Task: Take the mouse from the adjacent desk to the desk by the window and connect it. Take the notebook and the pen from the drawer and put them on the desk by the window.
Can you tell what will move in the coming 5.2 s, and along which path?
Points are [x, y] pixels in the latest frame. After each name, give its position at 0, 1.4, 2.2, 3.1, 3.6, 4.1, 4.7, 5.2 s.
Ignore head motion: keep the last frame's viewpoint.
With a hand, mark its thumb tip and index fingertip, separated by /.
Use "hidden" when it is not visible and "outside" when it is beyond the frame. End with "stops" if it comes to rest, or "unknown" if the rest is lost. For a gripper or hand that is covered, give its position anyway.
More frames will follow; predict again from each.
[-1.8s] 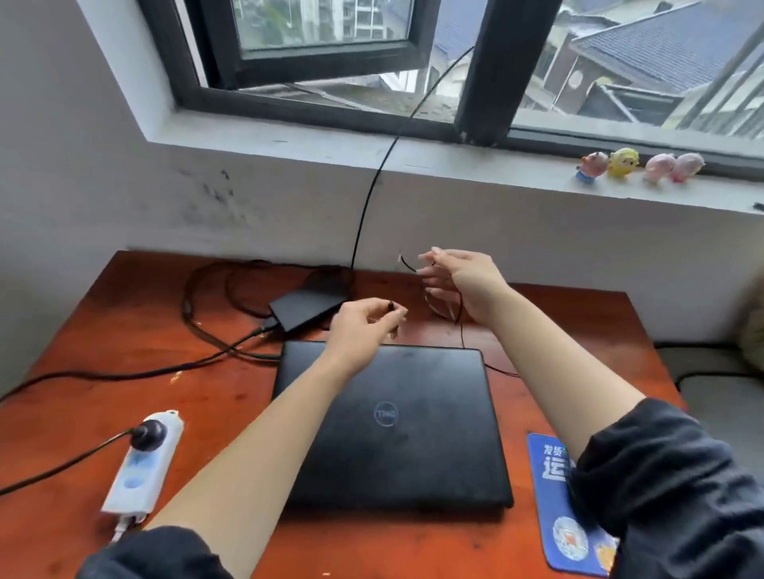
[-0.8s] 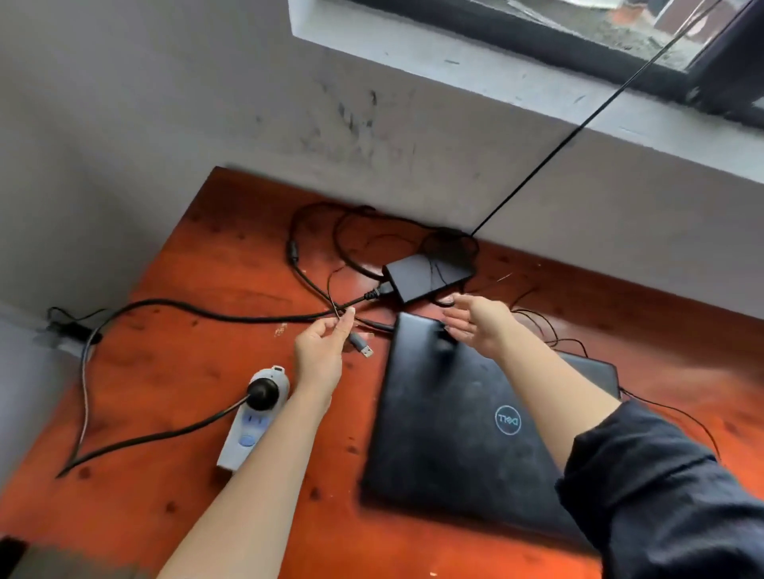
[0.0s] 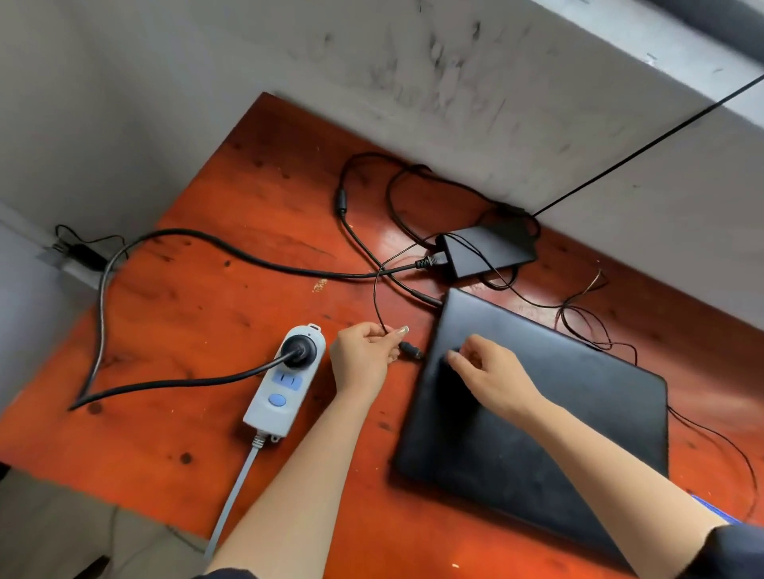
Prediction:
black mouse cable with USB plug: [409, 350] [411, 358] [412, 358] [415, 361] [418, 369] [418, 369] hidden hidden
left hand: [405, 330]/[395, 342] [405, 341]/[395, 355] [404, 340]/[394, 351] [410, 345]/[398, 355] [407, 384]/[414, 393] outside unknown
right hand: [452, 351]/[467, 368] [441, 415]/[471, 364] [441, 406]/[468, 326] [429, 412]/[453, 321] [443, 417]/[454, 340] [418, 577]/[400, 511] outside unknown

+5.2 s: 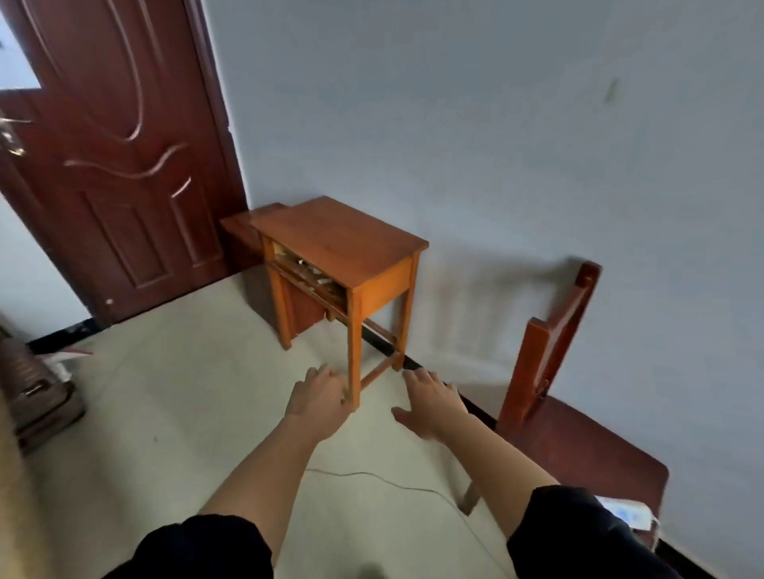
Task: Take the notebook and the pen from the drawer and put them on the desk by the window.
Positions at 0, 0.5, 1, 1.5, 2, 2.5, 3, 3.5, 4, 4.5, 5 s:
left hand: [350, 391]/[346, 376] [249, 272]/[246, 266] [160, 232]/[159, 229] [168, 204]/[170, 204] [195, 204]/[199, 205] [218, 240]/[221, 240] [237, 244]/[233, 237] [229, 237]/[229, 238] [219, 243]/[220, 241] [213, 225]/[215, 234] [202, 235]/[203, 247]
right hand: [392, 411]/[404, 372] [279, 274]/[287, 256] [195, 233]/[208, 224] [195, 215]/[211, 209] [210, 222]/[223, 223] [243, 261]/[251, 264] [267, 270]/[277, 274] [265, 257]/[277, 265] [250, 264]/[259, 264] [246, 250]/[259, 266] [241, 264]/[246, 273]

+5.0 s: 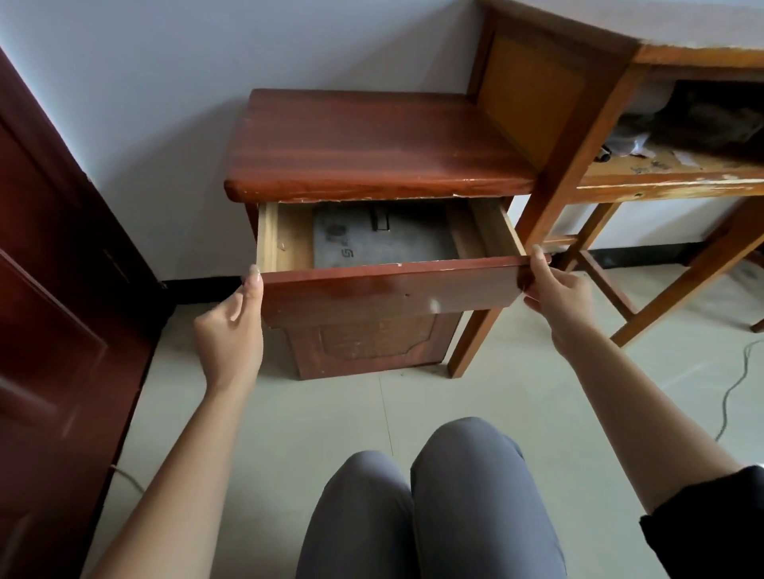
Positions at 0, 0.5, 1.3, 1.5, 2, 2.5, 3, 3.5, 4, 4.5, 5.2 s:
gray ring-bound notebook: [382, 236] [382, 236] [385, 251] [384, 254] [388, 250] [397, 232] [409, 236] [341, 178] [333, 174] stops
slim pen: hidden hidden [402, 296] [402, 296] [402, 296] [402, 296] [402, 296] [402, 296] [402, 296] [402, 296] [404, 263]
left hand: [253, 272]/[268, 313] [247, 311]/[262, 318] [349, 264]/[310, 261] [356, 265]/[331, 264] [346, 258]/[325, 256] [342, 228]/[322, 208] [334, 220]/[329, 180] [315, 171]/[327, 166] [309, 203]/[314, 199] [312, 216]/[314, 206] [310, 214]/[314, 207]
right hand: [531, 247]/[516, 271] [530, 276]/[509, 295] [437, 243]/[444, 260] [430, 247]/[434, 264] [429, 266]/[437, 267] [458, 211]/[467, 223] [505, 222]/[490, 255] [425, 195]/[428, 214] [423, 251]/[415, 255] [411, 294]/[415, 293] [414, 281]/[408, 268]

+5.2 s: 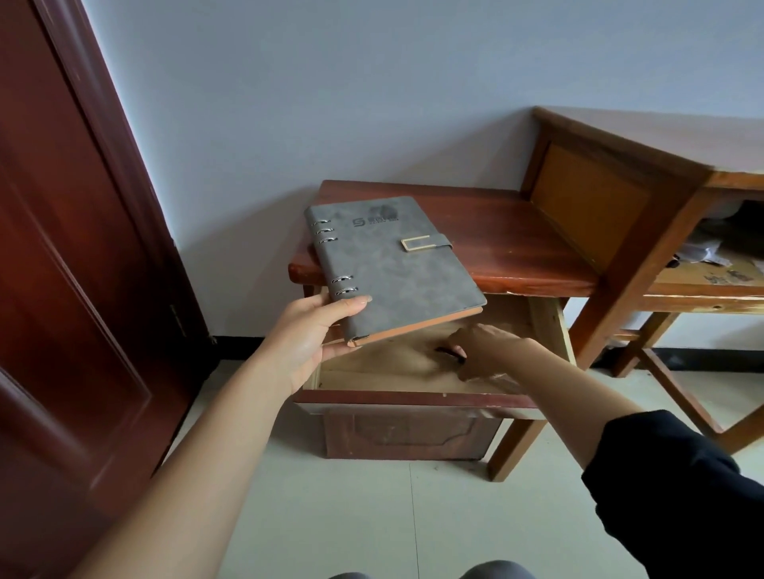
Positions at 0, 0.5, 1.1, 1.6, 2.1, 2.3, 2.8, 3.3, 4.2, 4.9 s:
red-brown wooden drawer: [424, 370] [424, 370] [439, 343] [430, 327] [512, 279] hidden hidden hidden hidden hidden
gray ring-bound notebook: [394, 266] [394, 273] [382, 263] [381, 261] [421, 213] [607, 16] hidden hidden hidden hidden
slim pen: [451, 352] [512, 411] [518, 334] [506, 290] [580, 259] outside hidden hidden hidden hidden
left hand: [364, 302]/[369, 294] [363, 293]/[366, 283] [339, 274]/[335, 267] [337, 273]/[339, 267] [361, 254]/[367, 246] [510, 83]/[503, 104] unknown
right hand: [460, 372]/[454, 356] [447, 414]/[463, 392] [476, 333]/[480, 319] [479, 307]/[480, 282] [514, 221]/[520, 270] [678, 82]/[680, 148] unknown

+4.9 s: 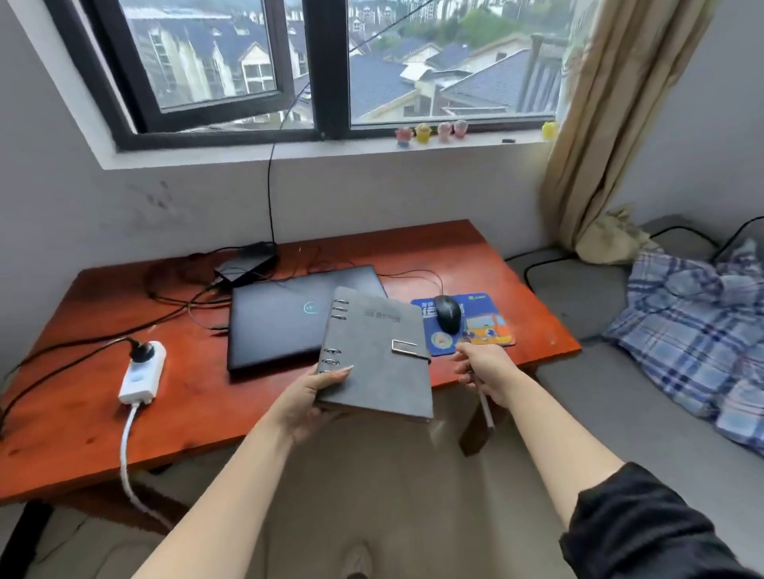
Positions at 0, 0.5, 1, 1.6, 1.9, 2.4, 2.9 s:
gray ring-bound notebook: [376, 352] [410, 262] [436, 231] [431, 238] stops
slim pen: [479, 388] [486, 288] [498, 252] [478, 244] [469, 244] [460, 242] [455, 242]
left hand: [351, 376]/[355, 360] [397, 276]/[397, 268] [433, 246]/[430, 239] [430, 249]/[423, 252] [427, 249]/[404, 252] [427, 248]/[400, 234] [418, 248]/[398, 241]
right hand: [457, 346]/[453, 360] [472, 268]/[469, 275] [482, 236]/[484, 244] [466, 230]/[468, 236] [457, 232]/[461, 234] [448, 229]/[452, 233] [454, 228]/[454, 233]

